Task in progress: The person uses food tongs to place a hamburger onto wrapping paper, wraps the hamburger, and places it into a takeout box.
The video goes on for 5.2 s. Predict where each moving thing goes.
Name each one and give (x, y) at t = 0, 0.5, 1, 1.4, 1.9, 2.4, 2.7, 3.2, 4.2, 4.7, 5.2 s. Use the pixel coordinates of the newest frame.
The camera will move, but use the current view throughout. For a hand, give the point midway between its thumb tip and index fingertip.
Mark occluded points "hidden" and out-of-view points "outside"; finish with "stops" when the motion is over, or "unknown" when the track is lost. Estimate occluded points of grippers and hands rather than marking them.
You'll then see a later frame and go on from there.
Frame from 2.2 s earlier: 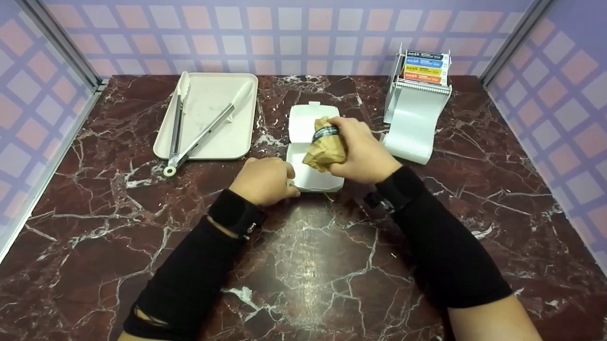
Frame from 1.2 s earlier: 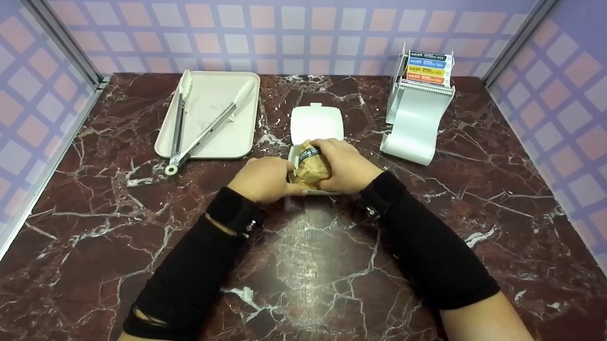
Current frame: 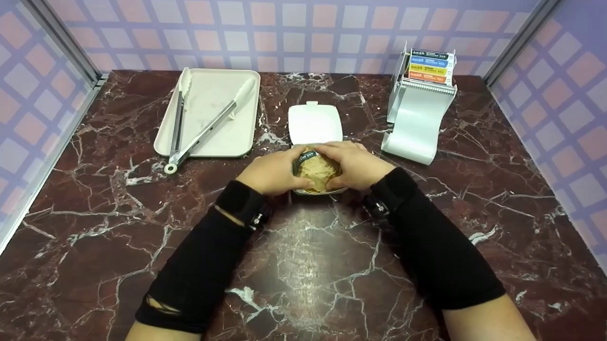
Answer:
left hand: (309, 161) (313, 160) (311, 161) (308, 162) (308, 160) (305, 157) (304, 156) (295, 148) (307, 154) (302, 160) (301, 158)
right hand: (315, 164) (321, 142) (336, 115) (336, 113) (335, 108) (333, 112) (332, 118) (332, 127) (329, 155) stops

